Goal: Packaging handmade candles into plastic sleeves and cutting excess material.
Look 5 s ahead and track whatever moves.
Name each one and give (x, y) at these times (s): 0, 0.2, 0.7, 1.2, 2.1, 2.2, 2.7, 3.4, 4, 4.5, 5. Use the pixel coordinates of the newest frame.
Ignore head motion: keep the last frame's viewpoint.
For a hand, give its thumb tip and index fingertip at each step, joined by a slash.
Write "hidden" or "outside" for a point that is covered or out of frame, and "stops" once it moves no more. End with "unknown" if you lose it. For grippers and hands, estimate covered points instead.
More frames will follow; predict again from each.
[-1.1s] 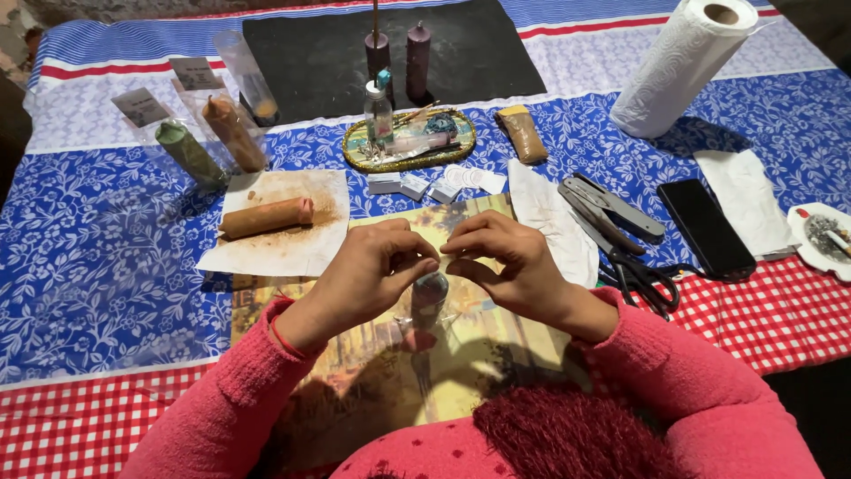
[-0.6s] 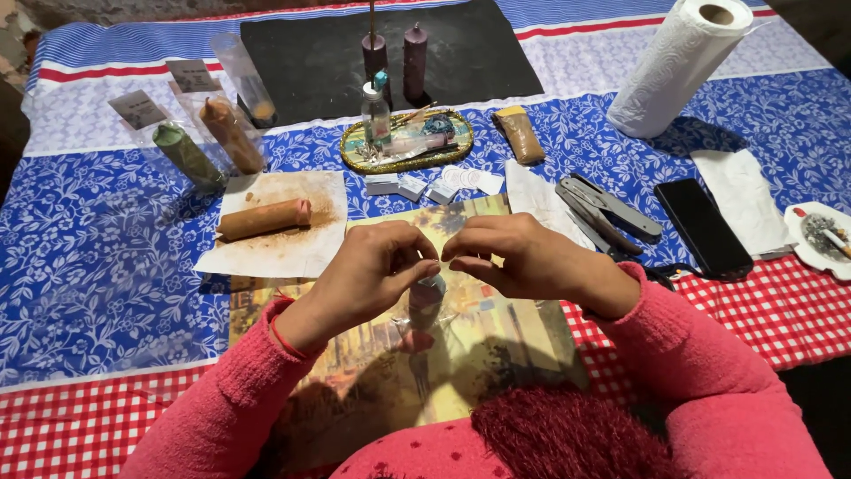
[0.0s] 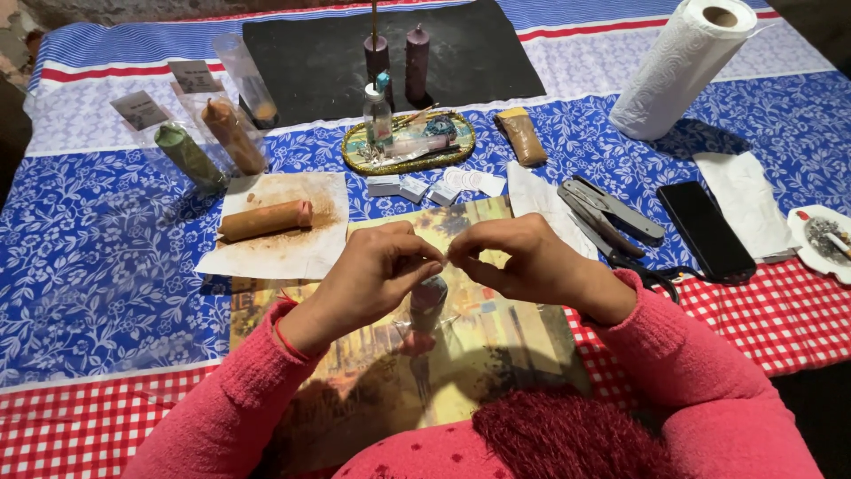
small folded paper label: (444, 193) (444, 193) (444, 193) (444, 193) (444, 193) (444, 193) (444, 193) (444, 193) (443, 183) (440, 153) (435, 154)
right hand: (463, 266)/(455, 252) (467, 266)/(466, 235) (461, 265)/(473, 237) (457, 276)/(457, 258) (458, 276)/(460, 268) (458, 273)/(459, 264) (469, 267)/(467, 268) (495, 159)/(493, 156) (439, 196)/(450, 180) (446, 164)/(450, 156) (444, 173)/(454, 169)

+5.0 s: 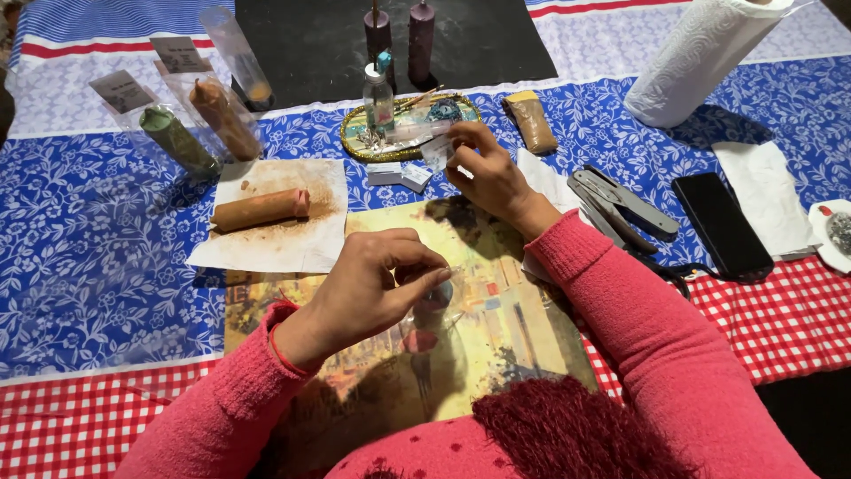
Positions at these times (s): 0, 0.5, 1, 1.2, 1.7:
small folded paper label: (437, 152) (439, 152) (443, 187) (450, 265) (437, 285)
right hand: (447, 167)/(458, 163) (447, 164)/(457, 162) (459, 190)/(458, 174) (464, 248)/(467, 237) (454, 281)/(452, 261)

